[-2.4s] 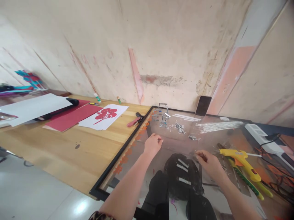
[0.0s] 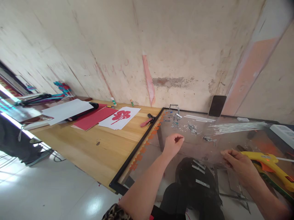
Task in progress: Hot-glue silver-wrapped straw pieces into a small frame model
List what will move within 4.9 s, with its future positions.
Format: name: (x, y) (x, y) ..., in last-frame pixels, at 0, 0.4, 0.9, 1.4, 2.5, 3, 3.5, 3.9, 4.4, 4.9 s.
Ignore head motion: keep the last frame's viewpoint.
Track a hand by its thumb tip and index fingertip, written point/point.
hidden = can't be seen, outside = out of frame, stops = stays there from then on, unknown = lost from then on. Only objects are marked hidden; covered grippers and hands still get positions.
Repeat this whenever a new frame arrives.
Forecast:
small silver-wrapped straw piece: hidden hidden hidden (200, 161) (207, 158) (208, 159) (209, 160) (208, 159) (205, 158) (208, 159)
left hand: (184, 139)/(184, 139) (182, 137)/(182, 136) (185, 137)/(185, 136) (199, 150)/(201, 148) (209, 160)/(206, 159) (208, 159)/(206, 159) (210, 162)/(207, 159) (208, 159)/(207, 161) (206, 156)/(204, 160) (208, 157)/(207, 162)

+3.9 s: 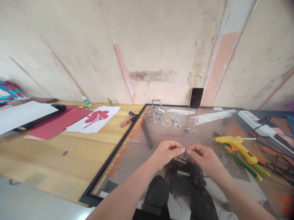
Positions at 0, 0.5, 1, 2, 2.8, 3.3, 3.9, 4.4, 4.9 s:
right hand: (187, 150)/(189, 157) (201, 141)/(205, 151) (190, 152)/(189, 154) (191, 153)/(190, 157) (193, 148)/(190, 150) (190, 151)/(188, 152) (191, 152)/(187, 153) (191, 153)/(188, 155) (189, 151)/(190, 152)

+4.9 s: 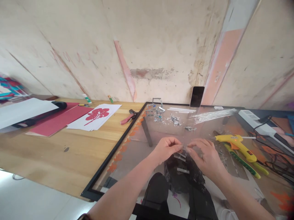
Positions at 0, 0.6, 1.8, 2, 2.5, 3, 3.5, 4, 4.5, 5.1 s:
left hand: (184, 147)/(182, 148) (184, 146)/(184, 150) (184, 148)/(185, 150) (184, 145)/(185, 150) (183, 145)/(183, 149) (175, 138)/(175, 137) (173, 138)/(174, 137) (172, 133)/(171, 139) (175, 138)/(176, 140) (166, 129)/(167, 131)
right hand: (189, 149)/(190, 150) (190, 149)/(190, 154) (190, 149)/(188, 150) (191, 148)/(190, 150) (191, 148)/(190, 150) (198, 150)/(198, 152) (199, 151)/(199, 153) (198, 144)/(202, 150) (198, 143)/(199, 144) (199, 143)/(198, 143)

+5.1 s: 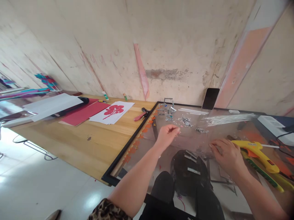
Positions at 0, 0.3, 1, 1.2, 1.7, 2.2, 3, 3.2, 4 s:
left hand: (179, 129)/(180, 131) (168, 123)/(169, 124) (160, 151)/(162, 152) (160, 141)/(161, 141) (170, 129)/(170, 127) (207, 143)/(206, 142) (181, 133)/(184, 131) (176, 132)/(179, 131) (168, 136)/(170, 133)
right hand: (212, 146)/(211, 146) (212, 146)/(210, 145) (212, 146)/(210, 145) (212, 146)/(211, 145) (210, 147)/(208, 144) (208, 151)/(204, 145) (218, 144)/(215, 144) (218, 144)/(215, 144) (215, 146)/(213, 146)

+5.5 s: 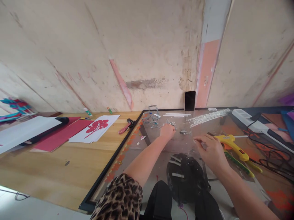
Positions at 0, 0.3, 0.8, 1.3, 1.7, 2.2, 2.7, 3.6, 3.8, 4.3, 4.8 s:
small silver-wrapped straw piece: hidden hidden (181, 146) (182, 148) (178, 148) (178, 149) (178, 149) (180, 155) stops
left hand: (175, 131)/(175, 132) (174, 130)/(174, 133) (180, 146)/(180, 148) (181, 150)/(182, 152) (179, 151)/(179, 153) (176, 152)/(178, 153) (176, 152)/(178, 153) (177, 155)/(178, 157) (177, 156)/(178, 157) (178, 154)/(179, 156) (180, 156)/(180, 158)
right hand: (197, 141)/(194, 142) (197, 141)/(195, 142) (187, 147)/(185, 146) (183, 148)/(184, 150) (180, 148)/(181, 152) (182, 151)/(180, 150) (183, 150)/(179, 150) (182, 156)/(183, 160) (182, 156)/(183, 160) (184, 156)/(183, 159) (185, 155)/(185, 159)

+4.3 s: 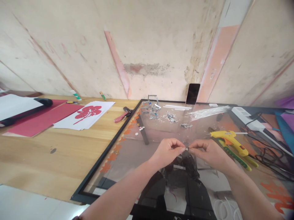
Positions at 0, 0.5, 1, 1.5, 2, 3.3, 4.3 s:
right hand: (192, 150)/(190, 153) (193, 149)/(192, 153) (193, 152)/(193, 156) (190, 147)/(187, 146) (189, 146)/(184, 145) (188, 145)/(185, 143) (189, 145)/(188, 148)

